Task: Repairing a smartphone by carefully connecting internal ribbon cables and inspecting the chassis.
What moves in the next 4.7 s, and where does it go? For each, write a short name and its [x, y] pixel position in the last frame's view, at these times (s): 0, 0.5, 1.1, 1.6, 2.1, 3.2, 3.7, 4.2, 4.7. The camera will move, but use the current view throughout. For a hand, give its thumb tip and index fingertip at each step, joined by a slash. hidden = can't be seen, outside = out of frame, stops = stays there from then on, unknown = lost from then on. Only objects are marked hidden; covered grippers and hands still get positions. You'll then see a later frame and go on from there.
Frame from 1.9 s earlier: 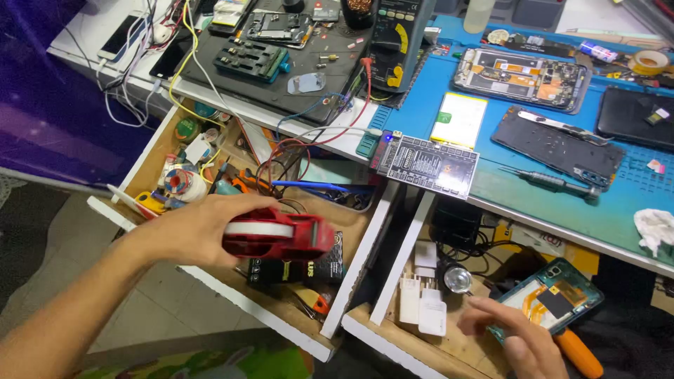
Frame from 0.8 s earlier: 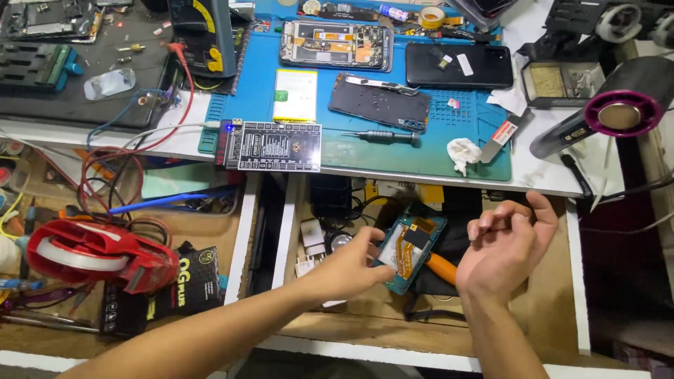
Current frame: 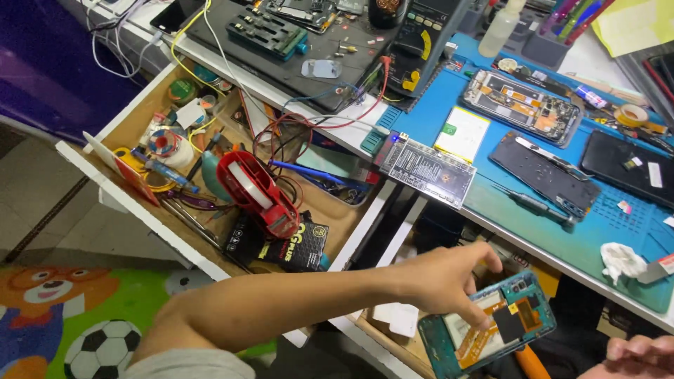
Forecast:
teal smartphone with exposed ribbon cables: [488, 324] [494, 271] [521, 276] [520, 275] [523, 278] [527, 277] [522, 282] stops
left hand: [486, 329]/[496, 275] [383, 260]/[366, 215] [271, 222]/[270, 224] [268, 219]/[267, 219] [277, 235]/[278, 235] [235, 254]/[244, 262] unknown
right hand: [673, 378]/[673, 355] [503, 267]/[492, 249] [534, 272]/[518, 250] [532, 271]/[515, 251] [536, 274]/[521, 251] [538, 274]/[519, 250] [530, 278]/[513, 255] [536, 275]/[519, 252] [533, 278]/[511, 253]

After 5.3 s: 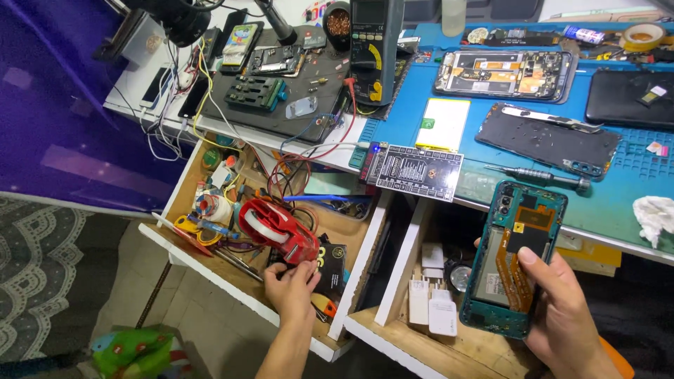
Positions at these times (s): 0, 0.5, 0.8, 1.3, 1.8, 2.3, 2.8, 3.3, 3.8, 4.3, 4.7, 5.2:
teal smartphone with exposed ribbon cables: [513, 259] [499, 273] [490, 279] [483, 297] [473, 331] [451, 285] [492, 268] [535, 273] [503, 279] [502, 279] [502, 278] [507, 275]
left hand: [304, 259]/[285, 266] [325, 257]/[299, 225] [412, 252]/[399, 211] [402, 271]/[393, 207] [387, 269]/[453, 225] [349, 233]/[382, 208] [379, 227]/[408, 210] [402, 254]/[419, 226] [476, 306]/[484, 242] [484, 303]/[496, 238] [478, 292]/[488, 252] [480, 294]/[477, 289]
right hand: [524, 253]/[500, 232] [512, 264]/[485, 250] [512, 267]/[473, 247] [509, 275]/[463, 263] [507, 264]/[428, 298] [590, 246]/[480, 258] [504, 306]/[523, 230] [566, 273]/[550, 229] [524, 263]/[518, 228] [520, 266]/[516, 229] [522, 262]/[517, 228] [525, 262]/[526, 227]

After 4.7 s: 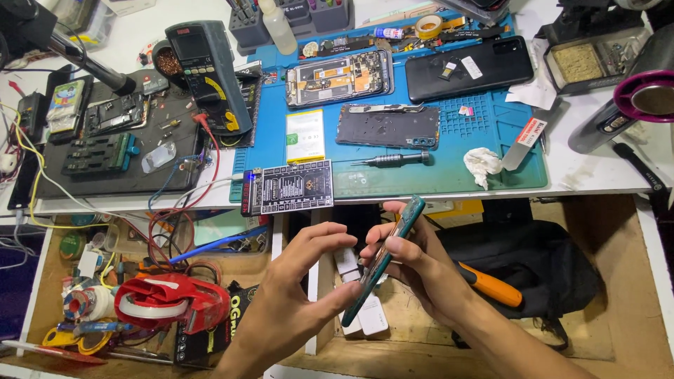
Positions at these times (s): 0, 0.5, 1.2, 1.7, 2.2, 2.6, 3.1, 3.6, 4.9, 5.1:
teal smartphone with exposed ribbon cables: [383, 260] [387, 256] [386, 256] [385, 256] [388, 252] [396, 247] [396, 246] [394, 244] [408, 252] [410, 253]
left hand: [358, 285]/[356, 244] [365, 284]/[362, 281] [360, 282]/[358, 282] [364, 283]/[359, 284] [370, 284]/[358, 272] [364, 337]/[364, 308] [375, 317]/[374, 280] [386, 314]/[380, 272] [384, 327]/[376, 290] [379, 346]/[368, 301]
right hand: [390, 241]/[385, 209] [392, 240]/[392, 205] [392, 240]/[392, 205] [391, 241]/[391, 206] [393, 240]/[392, 204] [407, 225]/[405, 200] [407, 227]/[407, 199] [405, 230]/[408, 198] [424, 247]/[412, 196] [429, 248]/[413, 195]

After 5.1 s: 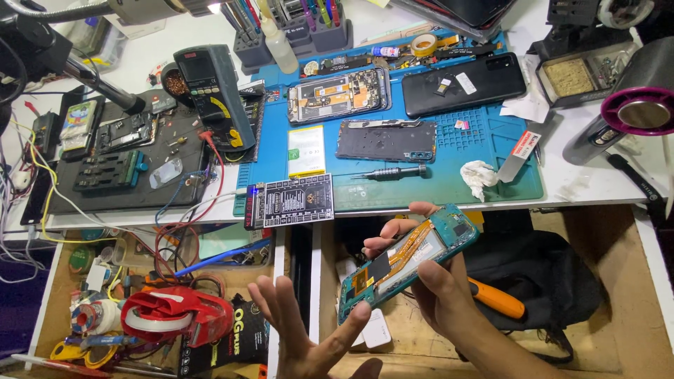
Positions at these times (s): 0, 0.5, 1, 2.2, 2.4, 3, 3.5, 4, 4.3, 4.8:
teal smartphone with exposed ribbon cables: [408, 264] [407, 269] [407, 271] [403, 266] [407, 262] [377, 293] [372, 291] [370, 286] [378, 277] [424, 226]
crumpled white tissue: [479, 178] [479, 178] [479, 178] [479, 178] [479, 178] [479, 178] [479, 178] [464, 145] [272, 157] [299, 256]
left hand: [379, 357]/[368, 313] [388, 360]/[378, 316] [401, 373]/[391, 329] [365, 311]/[361, 316] [344, 308]/[340, 312] [361, 201]/[354, 197] [433, 172]/[433, 149] [446, 139]/[459, 132] [247, 157]/[260, 164] [283, 259]/[286, 249]
right hand: [424, 260]/[410, 208] [426, 278]/[411, 215] [426, 292]/[413, 217] [413, 291]/[412, 219] [414, 284]/[414, 216] [379, 293]/[377, 241] [368, 287]/[371, 247] [374, 279]/[370, 241] [383, 270]/[377, 235] [439, 216]/[428, 195]

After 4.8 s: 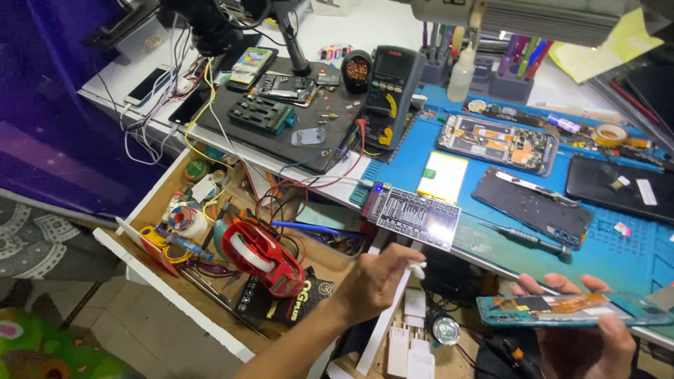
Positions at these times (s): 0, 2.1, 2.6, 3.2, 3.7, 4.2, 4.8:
crumpled white tissue: [417, 270] [405, 263] [397, 257] [409, 264] [296, 242] [324, 241] [342, 273]
left hand: [402, 265]/[415, 258] [383, 266]/[395, 242] [382, 262]/[384, 219] [378, 260]/[380, 270] [311, 232]/[297, 249] [338, 264]/[333, 264] [260, 285]/[262, 290]

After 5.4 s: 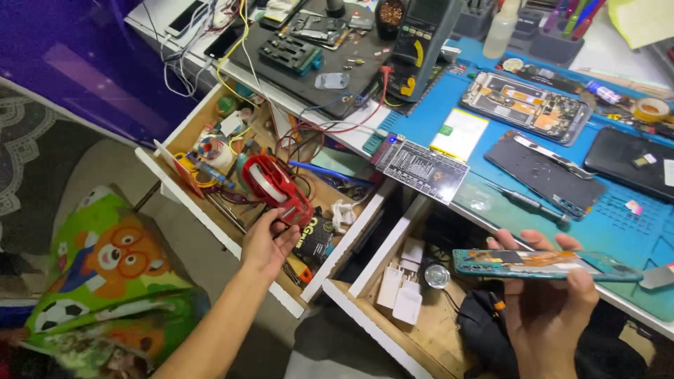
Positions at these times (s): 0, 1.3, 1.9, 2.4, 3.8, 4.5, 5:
red tape dispenser: [277, 191] [277, 191] [277, 191] [283, 185] [339, 195] stops
teal smartphone with exposed ribbon cables: [546, 264] [552, 264] [555, 265] [562, 267] [510, 273] [522, 271] [535, 269]
left hand: [279, 212]/[282, 212] [301, 217]/[302, 218] [304, 219]/[306, 223] [303, 226]/[303, 227] [477, 286]/[469, 287] [489, 282]/[480, 283] [483, 305]/[502, 282]
right hand: [574, 268]/[557, 241] [578, 268]/[561, 241] [585, 268]/[566, 242] [596, 271]/[576, 244] [519, 262]/[534, 236] [531, 264]/[546, 235] [553, 260]/[555, 237]

